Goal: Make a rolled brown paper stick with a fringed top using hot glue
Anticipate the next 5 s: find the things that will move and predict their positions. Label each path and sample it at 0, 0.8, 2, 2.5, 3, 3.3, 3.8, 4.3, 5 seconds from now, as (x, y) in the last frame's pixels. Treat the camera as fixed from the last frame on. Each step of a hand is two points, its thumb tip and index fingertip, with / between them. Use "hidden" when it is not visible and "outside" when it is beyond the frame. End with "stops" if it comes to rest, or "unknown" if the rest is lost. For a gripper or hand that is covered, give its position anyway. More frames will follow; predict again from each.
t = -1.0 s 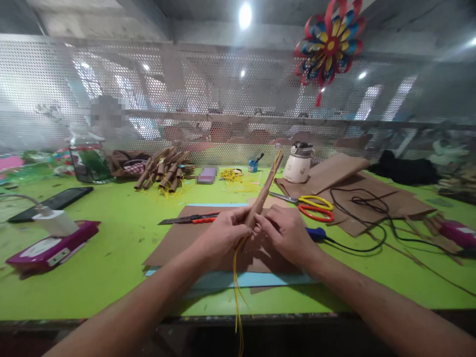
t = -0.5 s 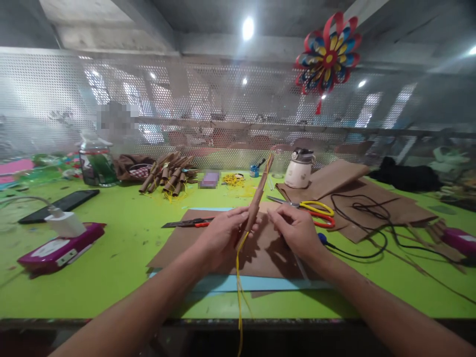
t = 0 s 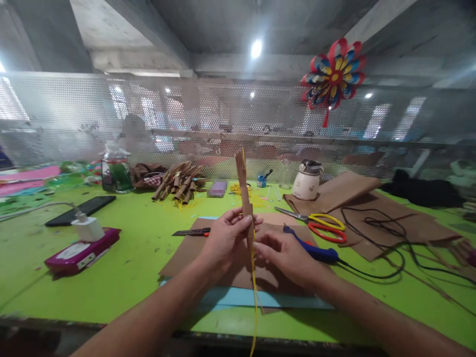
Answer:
left hand: (256, 218)/(251, 211) (254, 215)/(257, 214) (254, 220)/(256, 208) (255, 219)/(256, 209) (256, 220)/(256, 211) (255, 217)/(252, 209) (261, 220)/(256, 217) (262, 222)/(258, 219) (261, 221)/(261, 220)
right hand: (253, 246)/(253, 251) (254, 248)/(246, 258) (257, 254)/(251, 269) (258, 253)/(256, 270) (258, 255)/(256, 272) (251, 258)/(243, 258) (248, 249)/(248, 264) (248, 247)/(247, 263) (254, 242)/(250, 254)

